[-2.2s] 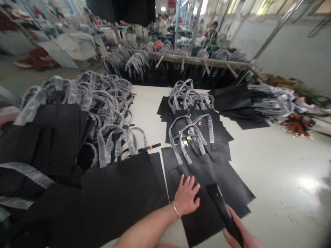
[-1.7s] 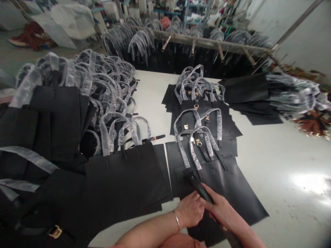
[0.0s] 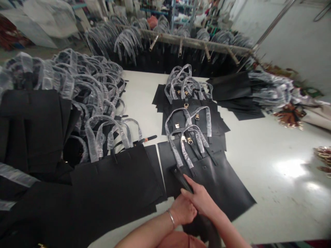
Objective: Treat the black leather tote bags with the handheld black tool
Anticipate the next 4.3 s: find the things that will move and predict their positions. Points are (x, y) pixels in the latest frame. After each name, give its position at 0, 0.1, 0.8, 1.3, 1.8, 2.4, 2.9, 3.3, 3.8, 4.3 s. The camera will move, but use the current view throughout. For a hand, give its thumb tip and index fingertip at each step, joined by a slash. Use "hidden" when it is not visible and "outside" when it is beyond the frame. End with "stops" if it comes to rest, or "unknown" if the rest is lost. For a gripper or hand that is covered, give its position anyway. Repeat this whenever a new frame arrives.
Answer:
black handheld nozzle tool with hose: (185, 184) (189, 180) (207, 189) (205, 185) (230, 181) (221, 182) (243, 185) (242, 176) (238, 170) hidden
black leather tote bag panel with wrapped handle: (215, 190) (215, 190) (213, 197) (214, 196) (207, 197) (207, 199) (207, 197) (208, 194) (206, 191) (199, 192)
left hand: (197, 210)/(196, 208) (197, 211)/(198, 206) (186, 163)/(188, 166) (187, 161)/(187, 165) (197, 178)/(200, 171) (197, 180)/(200, 172) (190, 179)/(196, 173) (188, 178)/(195, 173) stops
right hand: (186, 191)/(185, 176) (192, 188)/(191, 173) (207, 197)/(206, 183) (204, 190)/(202, 177) (227, 179)/(226, 173) (219, 187)/(216, 176) (240, 182)/(238, 176) (236, 169)/(233, 167) (234, 166)/(232, 161) unknown

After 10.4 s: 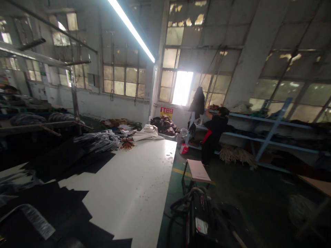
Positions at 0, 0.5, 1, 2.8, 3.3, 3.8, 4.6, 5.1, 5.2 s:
black handheld nozzle tool with hose: hidden hidden outside outside outside (128, 244) outside outside outside

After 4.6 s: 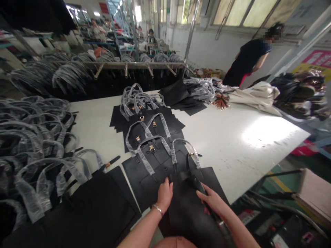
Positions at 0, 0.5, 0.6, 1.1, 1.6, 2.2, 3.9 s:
black handheld nozzle tool with hose: (200, 188) (190, 198) (189, 196) (191, 185) (178, 185) (190, 193) (191, 195)
black leather tote bag panel with wrapped handle: (192, 205) (196, 204) (197, 204) (193, 204) (190, 200) (198, 200) (83, 237)
left hand: (170, 183)/(168, 179) (170, 182)/(169, 182) (170, 182)/(169, 182) (169, 180)/(170, 180) (172, 181)/(172, 177) (171, 186)/(174, 187) (5, 243)/outside
right hand: (196, 190)/(196, 183) (190, 203)/(189, 191) (187, 202)/(187, 190) (187, 188)/(187, 178) (177, 189)/(175, 177) (189, 199)/(190, 188) (188, 201)/(191, 189)

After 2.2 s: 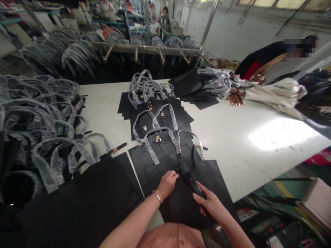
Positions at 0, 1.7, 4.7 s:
black handheld nozzle tool with hose: (194, 187) (195, 189) (192, 177)
black leather tote bag panel with wrapped handle: (199, 193) (90, 213) (89, 222)
black leather tote bag panel with wrapped handle: (161, 174) (161, 174) (174, 189)
left hand: (176, 177)/(179, 179) (26, 209)/(17, 203) (183, 201)/(181, 185)
right hand: (193, 193)/(194, 182) (192, 194)/(196, 183) (191, 181)/(189, 175)

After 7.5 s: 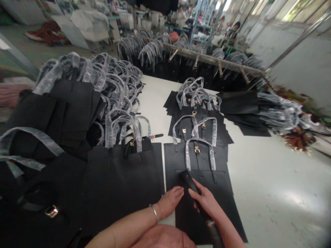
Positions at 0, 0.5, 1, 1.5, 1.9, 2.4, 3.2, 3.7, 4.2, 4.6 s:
black handheld nozzle tool with hose: (192, 186) (186, 188) (225, 195) outside outside outside outside outside outside outside
black leather tote bag panel with wrapped handle: (206, 203) (206, 203) (201, 201) (199, 199) (198, 198) (198, 197) (201, 191) (206, 190) (242, 242) (228, 238)
left hand: (178, 197)/(186, 194) (180, 201)/(186, 198) (182, 186)/(184, 181) (183, 177)/(181, 168) (184, 177)/(182, 171) (183, 176)/(181, 171) (181, 175)/(181, 167) (198, 160)/(195, 158) (251, 206)/(241, 203) (214, 219)/(220, 209)
right hand: (189, 187)/(190, 178) (184, 190)/(183, 181) (221, 197)/(223, 186) outside outside outside/(257, 247) (256, 236)/(249, 232) outside/(257, 246) outside outside

